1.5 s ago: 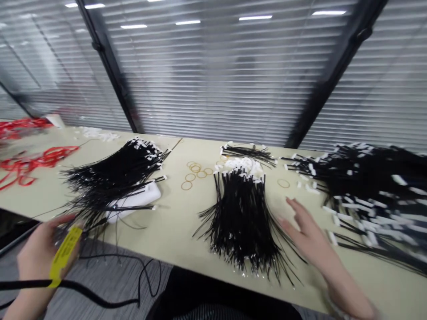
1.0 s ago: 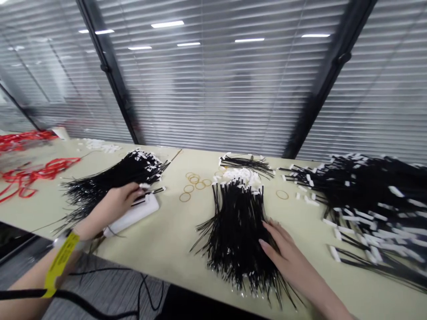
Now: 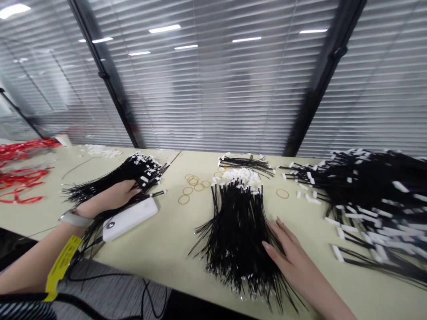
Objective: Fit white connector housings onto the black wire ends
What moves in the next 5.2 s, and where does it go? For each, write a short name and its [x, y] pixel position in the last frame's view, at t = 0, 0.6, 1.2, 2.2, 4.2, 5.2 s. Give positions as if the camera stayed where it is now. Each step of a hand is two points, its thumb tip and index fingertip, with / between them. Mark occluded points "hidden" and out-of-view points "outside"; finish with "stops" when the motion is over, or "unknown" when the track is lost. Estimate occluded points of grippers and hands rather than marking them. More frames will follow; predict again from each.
bundle of black wires with white connectors: hidden hidden [140, 170] [129, 156] hidden [311, 250]
left hand: [142, 189]/[135, 193] [139, 177]/[137, 177] [150, 178]/[145, 181] [139, 141]/[140, 149] unknown
right hand: [266, 241]/[268, 224] [274, 237]/[275, 221] [272, 239]/[273, 222] [265, 242]/[267, 224] [172, 163]/[175, 160] [286, 215]/[276, 211]

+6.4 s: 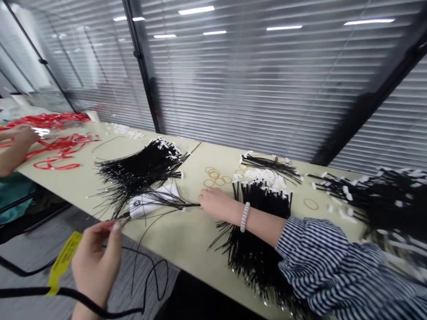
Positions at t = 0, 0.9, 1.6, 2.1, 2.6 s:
black wire harness with white connector: [175, 204] [194, 134] [269, 77] [247, 170] [260, 176]
black wire harness with white connector: hidden hidden [168, 174] [194, 154] [248, 159]
left hand: [121, 229]/[114, 226] [188, 197]/[198, 194] [180, 159]/[181, 163] [205, 104]/[212, 123] [223, 114]/[255, 124]
right hand: [194, 202]/[197, 202] [211, 91]/[213, 99] [331, 34]/[308, 47] [234, 117]/[238, 118] [236, 138]/[235, 122]

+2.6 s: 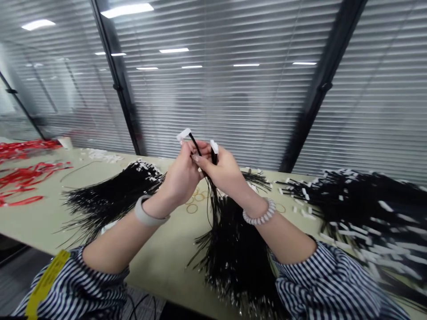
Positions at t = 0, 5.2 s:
right hand: [193, 158]/[193, 145] [331, 158]/[332, 154]

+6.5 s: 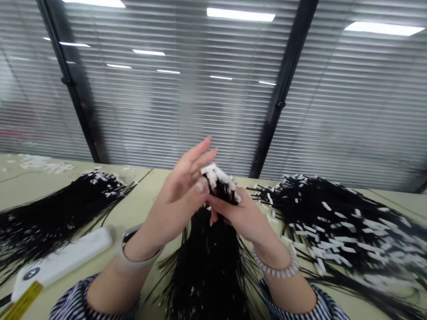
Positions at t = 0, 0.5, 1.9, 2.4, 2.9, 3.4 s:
bundle of black wires with white connectors: [220, 191] [217, 213] [272, 210] [274, 220] [212, 235] [209, 255]
left hand: [203, 177]/[209, 145] [215, 182]/[215, 159] unknown
right hand: [208, 198]/[211, 210] [205, 210]/[205, 209] [271, 177]/[275, 156] [313, 155]/[307, 158] [232, 171]/[231, 185] [211, 197]/[218, 186]

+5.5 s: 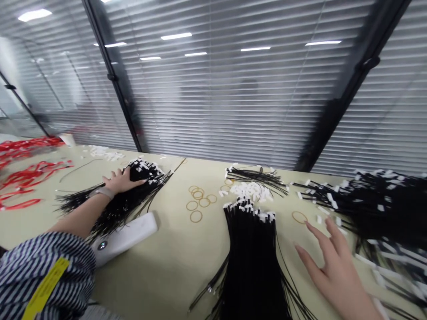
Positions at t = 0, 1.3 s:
small bunch of black wires with white connectors: [127, 180] [31, 131]
left hand: [147, 181]/[132, 167] [39, 104]/[62, 101]
right hand: [301, 246]/[306, 225] [297, 247]/[297, 228]

